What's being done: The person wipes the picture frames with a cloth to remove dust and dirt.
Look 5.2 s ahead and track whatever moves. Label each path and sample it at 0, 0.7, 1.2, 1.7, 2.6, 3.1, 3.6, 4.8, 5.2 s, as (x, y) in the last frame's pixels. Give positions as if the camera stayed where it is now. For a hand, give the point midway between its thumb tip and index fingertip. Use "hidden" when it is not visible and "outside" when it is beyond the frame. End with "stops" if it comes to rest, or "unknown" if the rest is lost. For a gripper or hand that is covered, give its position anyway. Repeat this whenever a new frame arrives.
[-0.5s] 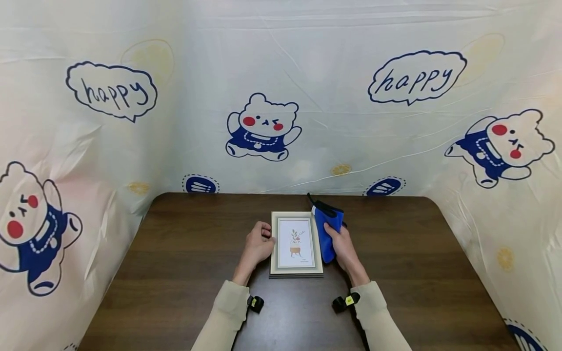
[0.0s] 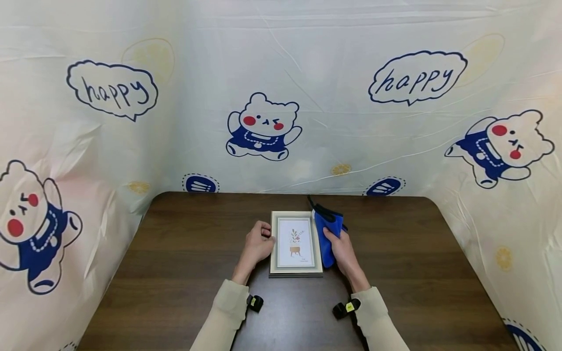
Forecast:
blue cloth with black trim: (328, 233) (331, 243) (326, 243) (330, 250) (339, 250) (342, 222) (322, 216) (321, 234) (321, 238)
right hand: (316, 226) (315, 247) (314, 249) (318, 257) (331, 246) (335, 214) (312, 221) (305, 245) (304, 250)

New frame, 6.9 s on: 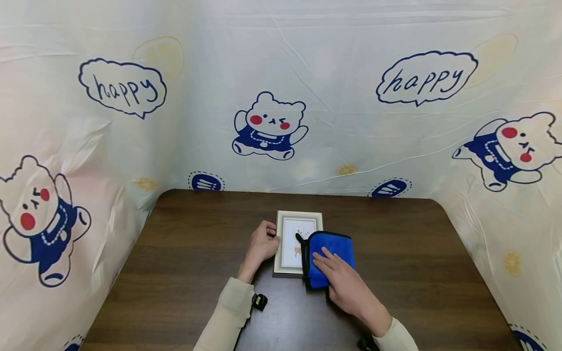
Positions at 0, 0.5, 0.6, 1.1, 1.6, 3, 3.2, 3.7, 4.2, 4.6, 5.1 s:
blue cloth with black trim: (330, 259) (331, 265) (331, 263) (338, 249) (340, 227) hidden (324, 224) (325, 228) (326, 233) (326, 237) (327, 242)
right hand: (315, 271) (318, 274) (319, 272) (329, 240) (333, 215) unknown

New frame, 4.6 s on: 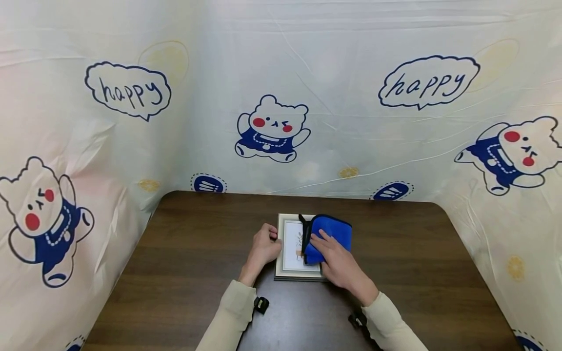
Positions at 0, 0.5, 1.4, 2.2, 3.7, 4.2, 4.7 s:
blue cloth with black trim: (328, 240) (329, 244) (330, 258) (332, 267) (313, 245) (303, 264) (304, 265)
right hand: (309, 251) (309, 255) (310, 271) (313, 278) (299, 250) (280, 277) (282, 279)

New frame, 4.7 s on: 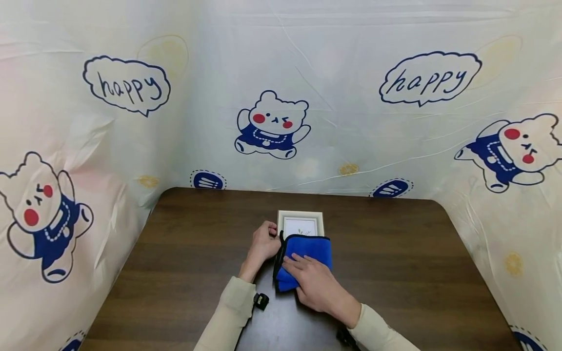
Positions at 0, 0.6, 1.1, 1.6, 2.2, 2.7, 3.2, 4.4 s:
blue cloth with black trim: (304, 261) (306, 261) (311, 262) (317, 262) (324, 260) (323, 254) (315, 248) (304, 263)
right hand: (282, 275) (285, 276) (289, 275) (296, 276) (310, 273) (313, 261) (302, 256) (284, 276)

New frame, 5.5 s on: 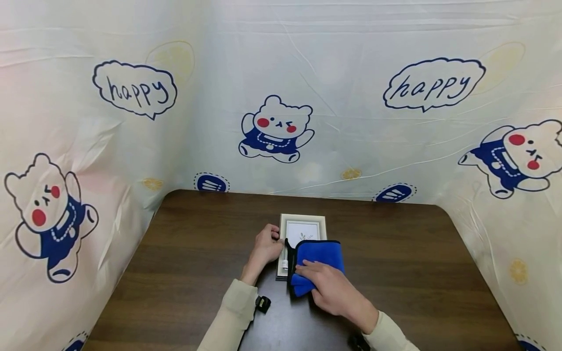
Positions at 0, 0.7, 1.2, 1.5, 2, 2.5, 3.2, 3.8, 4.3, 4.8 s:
blue cloth with black trim: (316, 267) (327, 268) (332, 267) (333, 267) (322, 264) (303, 272) (300, 285) (300, 285) (302, 285) (304, 282)
right hand: (296, 278) (309, 280) (317, 279) (320, 277) (312, 271) (286, 285) (280, 299) (283, 300) (284, 299) (288, 298)

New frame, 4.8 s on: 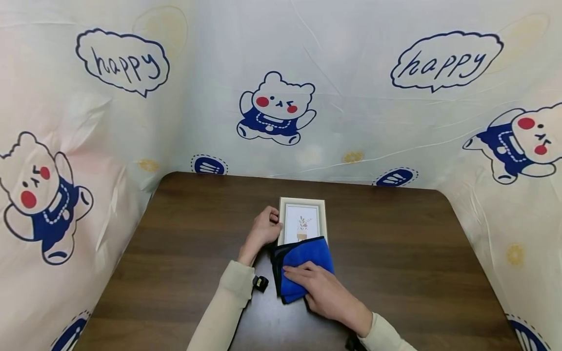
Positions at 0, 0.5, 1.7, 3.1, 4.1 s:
blue cloth with black trim: (303, 267) (309, 268) (332, 271) (319, 249) (299, 268)
right hand: (287, 282) (293, 283) (317, 284) (304, 256) (272, 282)

